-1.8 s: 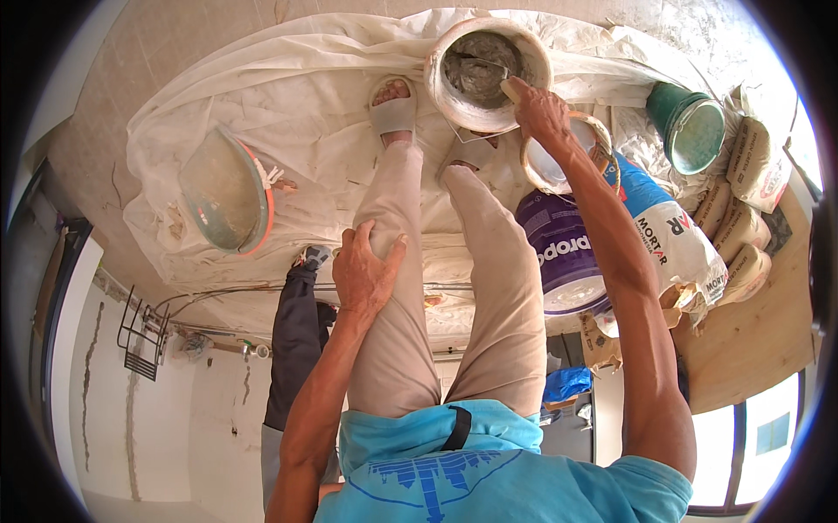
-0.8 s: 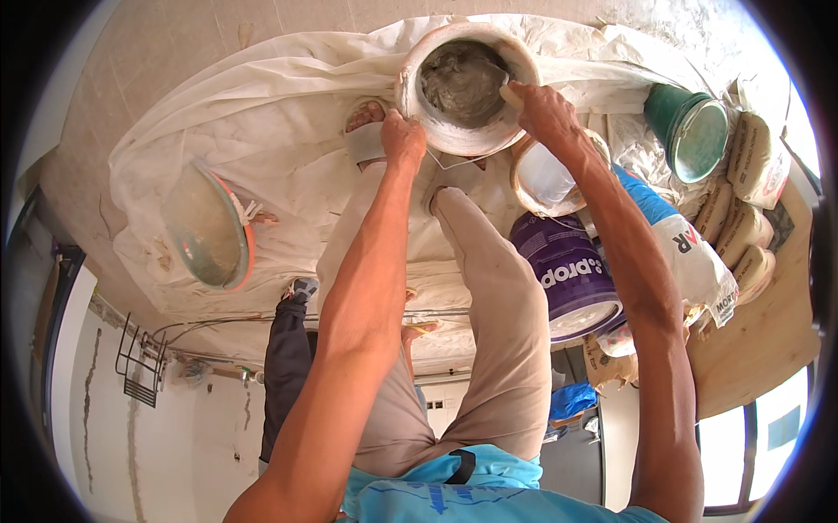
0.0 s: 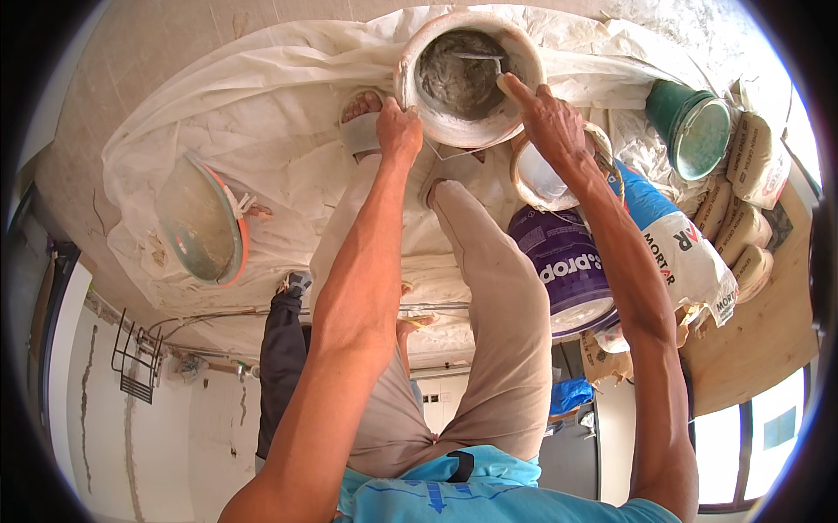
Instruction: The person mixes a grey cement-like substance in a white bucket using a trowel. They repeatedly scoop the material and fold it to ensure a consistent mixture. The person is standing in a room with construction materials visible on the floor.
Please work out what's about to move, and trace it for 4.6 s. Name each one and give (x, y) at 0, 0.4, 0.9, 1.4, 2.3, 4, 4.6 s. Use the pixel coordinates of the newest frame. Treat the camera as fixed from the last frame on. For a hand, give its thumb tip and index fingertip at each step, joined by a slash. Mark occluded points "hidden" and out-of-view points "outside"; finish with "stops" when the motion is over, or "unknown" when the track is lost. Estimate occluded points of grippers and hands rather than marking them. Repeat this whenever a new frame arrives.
white mortar bucket: (470, 78) (470, 82) (472, 80) (478, 77) (494, 81) stops
trowel with wooden handle: (499, 72) (507, 77) (499, 100) (498, 67) (514, 104) (509, 112) (489, 112)
left hand: (413, 106)/(403, 109) (416, 109)/(411, 109) (417, 108)/(410, 109) (431, 110)/(425, 112) (444, 106)/(437, 108) (457, 102)/(445, 106) (456, 98)/(445, 102)
right hand: (531, 111)/(511, 79) (522, 106)/(509, 85) (516, 132)/(511, 104) (514, 95)/(509, 78) (532, 129)/(529, 99) (542, 117)/(532, 120) (522, 131)/(498, 131)

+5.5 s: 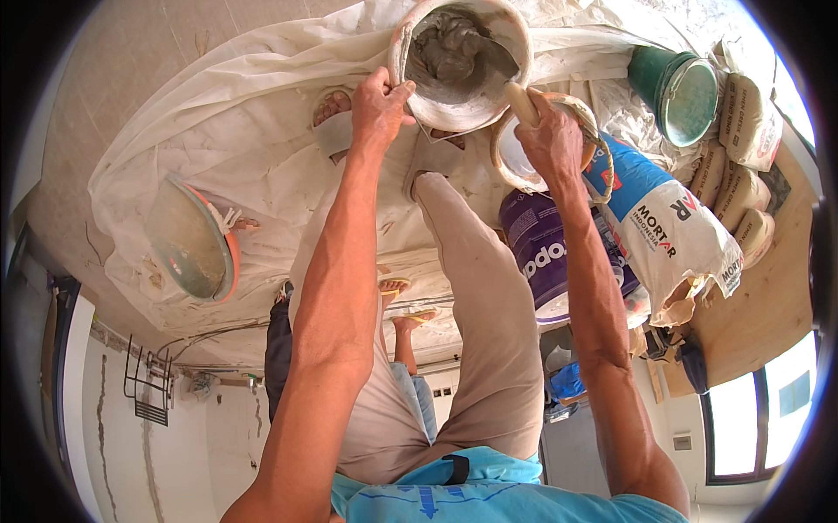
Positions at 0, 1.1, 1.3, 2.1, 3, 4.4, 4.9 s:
trowel with wooden handle: (511, 82) (458, 53) (447, 47) (490, 77) (490, 74) (489, 68) (472, 84)
right hand: (523, 121)/(525, 86) (488, 86)/(478, 59) (472, 78)/(458, 53) (516, 110)/(493, 68) (509, 109)/(493, 73) (504, 100)/(497, 72) (493, 127)/(483, 91)

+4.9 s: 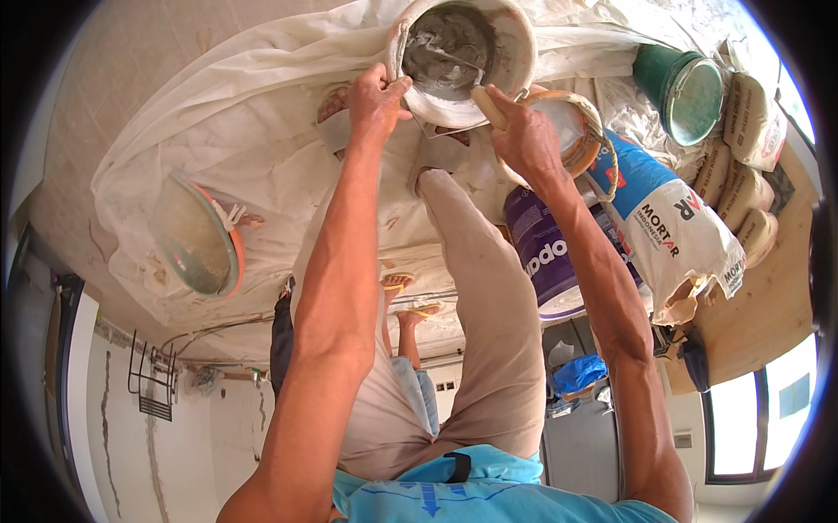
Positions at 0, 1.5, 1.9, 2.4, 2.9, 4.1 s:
trowel with wooden handle: (478, 82) (469, 83) (463, 100) (488, 73) (486, 96) (473, 94)

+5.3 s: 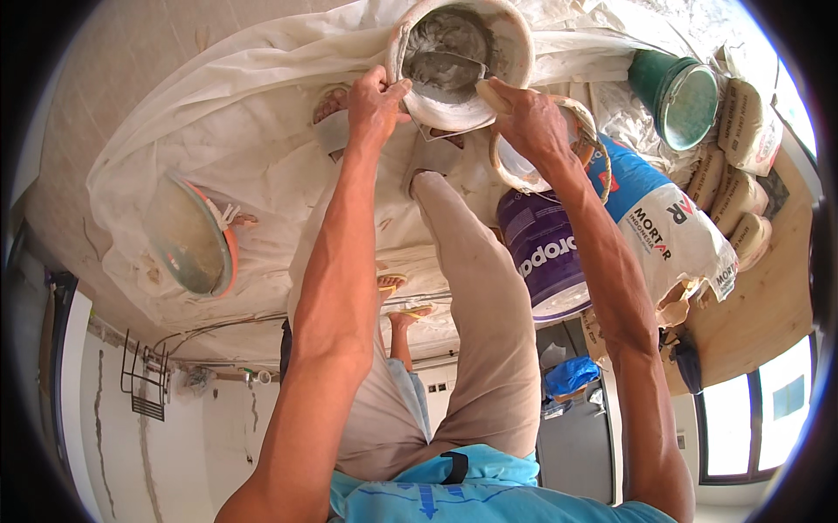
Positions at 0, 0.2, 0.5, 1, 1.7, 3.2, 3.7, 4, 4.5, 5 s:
white mortar bucket: (461, 61) (461, 61) (460, 61) (461, 63) (464, 63) (448, 46) (454, 45) stops
trowel with wooden handle: (481, 78) (494, 56) (493, 57) (477, 85) (493, 76) (477, 55) (471, 62) (482, 53) (478, 64) (463, 79)
left hand: (411, 82)/(401, 92) (411, 82)/(402, 89) (409, 83)/(403, 87) (411, 84)/(402, 91) (406, 84)/(402, 89) (388, 69)/(377, 65) (393, 61)/(383, 47) (396, 61)/(387, 45) (399, 62)/(391, 53) (402, 64)/(394, 56)
right hand: (506, 118)/(492, 80) (519, 107)/(504, 69) (509, 96)/(501, 64) (496, 127)/(487, 91) (512, 120)/(500, 81) (517, 83)/(486, 63) (508, 84)/(484, 67) (518, 83)/(492, 58) (503, 81)/(491, 66) (505, 93)/(484, 98)

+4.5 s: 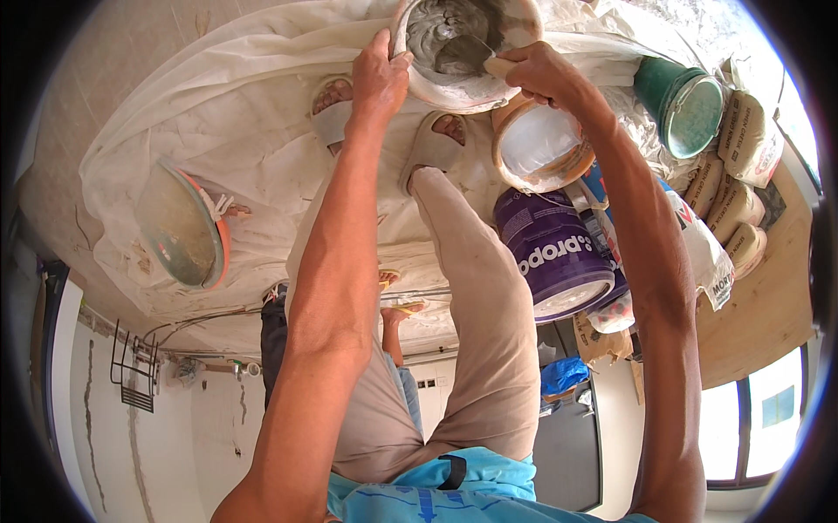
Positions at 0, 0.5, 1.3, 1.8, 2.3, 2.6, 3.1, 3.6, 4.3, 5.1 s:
trowel with wooden handle: (487, 60) (470, 74) (482, 54) (467, 83) (484, 35) (452, 38) (495, 66) (477, 51) (471, 50) (489, 63)
left hand: (406, 53)/(398, 44) (409, 55)/(401, 47) (404, 56)/(390, 58) (408, 56)/(395, 57) (403, 57)/(390, 61) (406, 58)/(395, 58) (404, 57)/(394, 57) (402, 58)/(390, 60) (408, 57)/(397, 52) (410, 57)/(397, 56)
right hand: (512, 79)/(500, 63) (512, 91)/(491, 95) (508, 102)/(494, 62) (494, 117)/(479, 80) (508, 83)/(504, 46) (481, 65)/(465, 41) (527, 110)/(513, 78) (506, 88)/(494, 48) (507, 86)/(482, 54) (509, 88)/(500, 72)

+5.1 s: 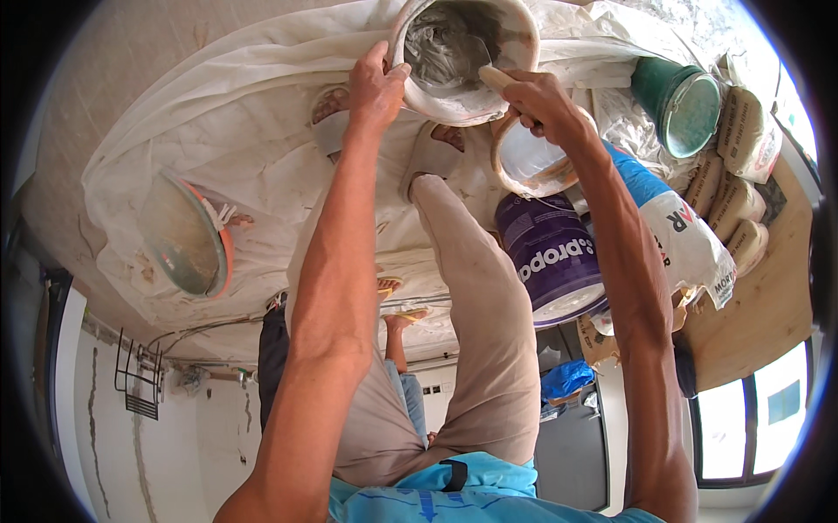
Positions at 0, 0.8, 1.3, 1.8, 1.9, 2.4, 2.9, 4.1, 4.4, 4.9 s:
trowel with wooden handle: (484, 69) (486, 48) (494, 59) (482, 60) (476, 60) (486, 76) (511, 84) (521, 82) (519, 91) (532, 85)
right hand: (504, 94)/(495, 78) (518, 86)/(495, 59) (505, 76)/(511, 74) (507, 94)/(495, 64) (507, 93)/(489, 56) (514, 120)/(497, 82) (540, 136)/(526, 92) (547, 134)/(537, 93) (548, 137)/(539, 96) (562, 125)/(546, 112)

